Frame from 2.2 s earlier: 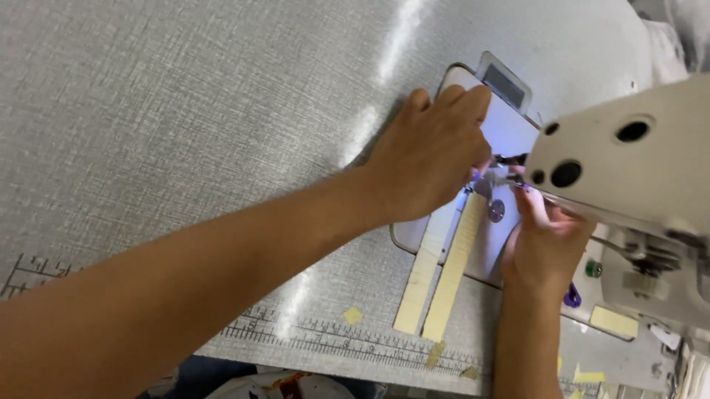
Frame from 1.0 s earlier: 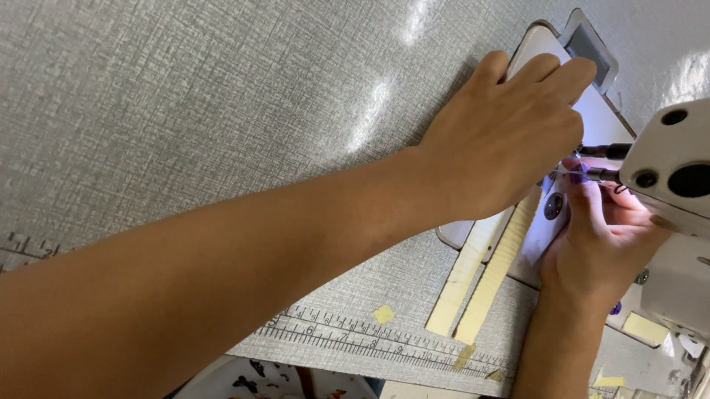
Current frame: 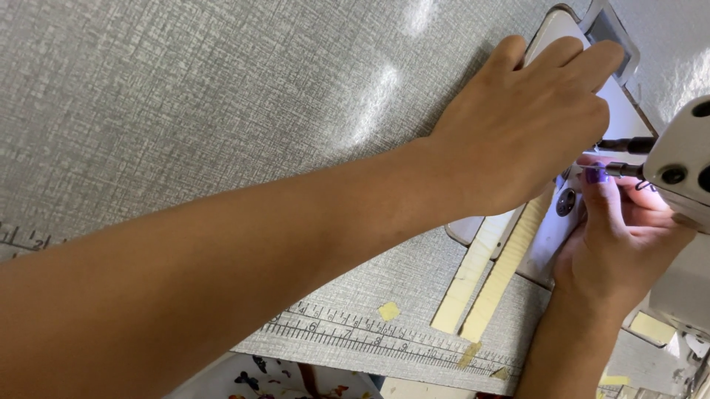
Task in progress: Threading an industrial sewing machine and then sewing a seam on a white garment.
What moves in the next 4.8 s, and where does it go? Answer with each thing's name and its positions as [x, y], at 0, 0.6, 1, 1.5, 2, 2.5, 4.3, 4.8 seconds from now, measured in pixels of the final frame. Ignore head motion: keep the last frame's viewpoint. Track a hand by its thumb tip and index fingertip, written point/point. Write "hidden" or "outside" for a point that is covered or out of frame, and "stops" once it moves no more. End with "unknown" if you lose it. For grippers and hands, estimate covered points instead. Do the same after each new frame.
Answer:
left hand: [520, 129]/[546, 150] [526, 132]/[547, 151] [528, 126]/[552, 143] [529, 130]/[554, 141] [536, 134]/[557, 138] [515, 108]/[544, 136] unknown
right hand: [591, 170]/[593, 188] [589, 167]/[594, 178] [589, 165]/[589, 177] [587, 165]/[592, 177] [568, 170]/[586, 176] [610, 189]/[670, 159] unknown

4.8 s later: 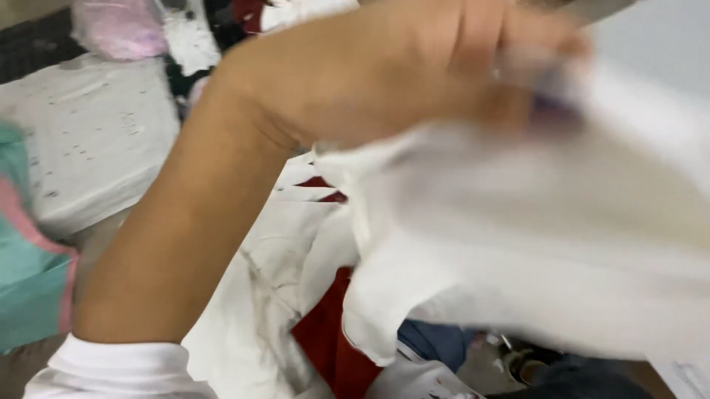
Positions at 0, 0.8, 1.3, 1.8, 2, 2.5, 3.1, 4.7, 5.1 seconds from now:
white garment: [510, 233] [684, 307] outside outside outside outside outside [532, 327] [584, 339]
left hand: [519, 148]/[550, 143] [657, 160]/[602, 171] outside outside outside outside outside [367, 307]/[376, 294] [459, 366]/[466, 348]
right hand: [495, 239]/[485, 101] outside outside outside outside outside outside outside outside

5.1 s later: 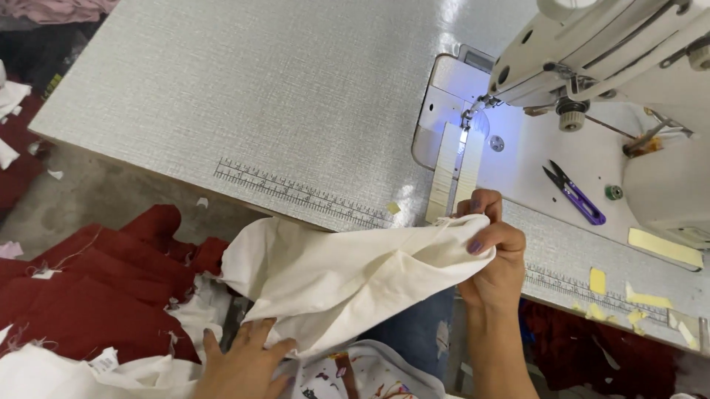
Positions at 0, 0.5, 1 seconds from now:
white garment: [349, 277] [370, 279] [352, 270]
left hand: [290, 378]/[295, 345] [354, 292]/[339, 262] [253, 284]/[250, 255]
right hand: [456, 240]/[476, 258] [472, 266]/[479, 283] [482, 237]/[478, 247]

